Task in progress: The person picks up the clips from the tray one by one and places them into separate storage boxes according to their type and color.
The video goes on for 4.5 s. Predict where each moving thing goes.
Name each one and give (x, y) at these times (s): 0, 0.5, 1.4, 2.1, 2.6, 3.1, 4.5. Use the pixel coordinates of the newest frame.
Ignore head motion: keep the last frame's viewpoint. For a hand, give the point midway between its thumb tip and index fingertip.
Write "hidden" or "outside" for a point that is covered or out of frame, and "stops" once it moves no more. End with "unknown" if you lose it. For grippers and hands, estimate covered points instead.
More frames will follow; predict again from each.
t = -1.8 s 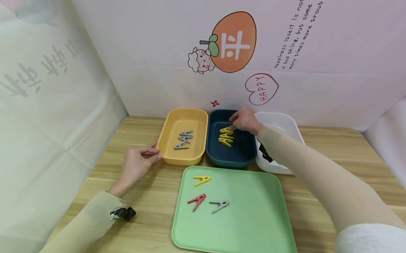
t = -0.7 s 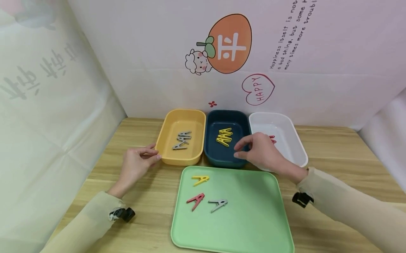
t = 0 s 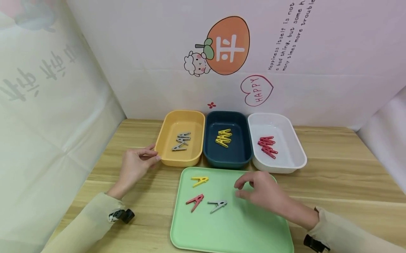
gray clothespin: (218, 205) (218, 205) (229, 199) (244, 205) (239, 204) (244, 199) (253, 194)
right hand: (238, 191) (220, 205) (230, 202) (251, 206) (245, 200) (251, 198) (262, 195)

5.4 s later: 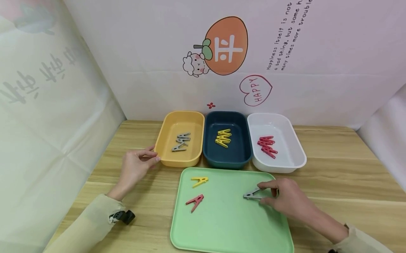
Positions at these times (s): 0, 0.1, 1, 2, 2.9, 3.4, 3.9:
gray clothespin: (252, 195) (252, 195) (245, 194) (234, 169) (217, 145) (206, 136) (196, 128)
right hand: (262, 195) (262, 195) (255, 193) (247, 170) (229, 144) (216, 135) (206, 128)

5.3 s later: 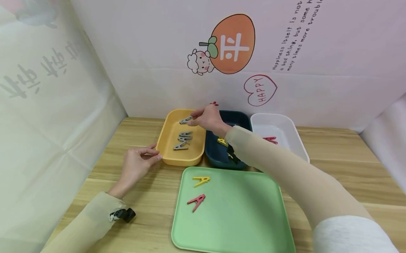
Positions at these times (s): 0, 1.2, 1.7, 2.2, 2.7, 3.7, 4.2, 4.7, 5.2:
gray clothespin: (187, 121) (194, 134) stops
right hand: (193, 119) (196, 122) (201, 134) (214, 154) (227, 172) (243, 190) (229, 197) (207, 202) (204, 204)

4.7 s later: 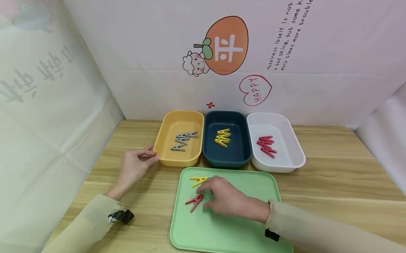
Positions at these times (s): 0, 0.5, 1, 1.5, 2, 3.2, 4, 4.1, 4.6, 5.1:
red clothespin: (196, 201) (196, 202) (209, 200) (230, 197) (241, 195) (244, 195) (243, 193) (243, 192) (245, 186) (252, 171)
right hand: (204, 201) (201, 204) (214, 203) (235, 198) (247, 198) (249, 198) (250, 195) (249, 194) (252, 187) (259, 171)

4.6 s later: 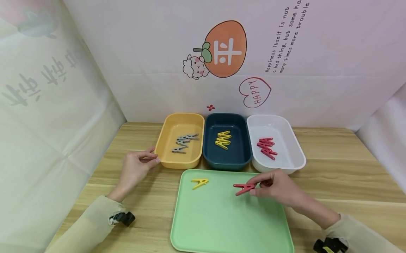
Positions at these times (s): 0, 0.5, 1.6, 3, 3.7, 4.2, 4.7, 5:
red clothespin: (245, 188) (251, 172) (273, 137) (275, 137) (275, 148) stops
right hand: (252, 189) (258, 172) (280, 139) (283, 138) (285, 136) (285, 152) (282, 177) (278, 186)

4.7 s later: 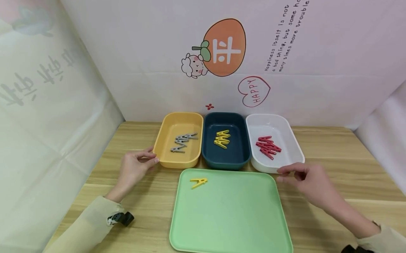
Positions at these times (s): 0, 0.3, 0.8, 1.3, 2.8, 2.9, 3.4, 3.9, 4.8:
yellow clothespin: (199, 182) (199, 182) (199, 182) (199, 182) (200, 182) (202, 184) (216, 190) (231, 195) (244, 196)
right hand: (282, 176) (278, 185) (258, 188) (237, 190) (206, 185) (208, 186) (222, 191) (239, 197) (251, 197)

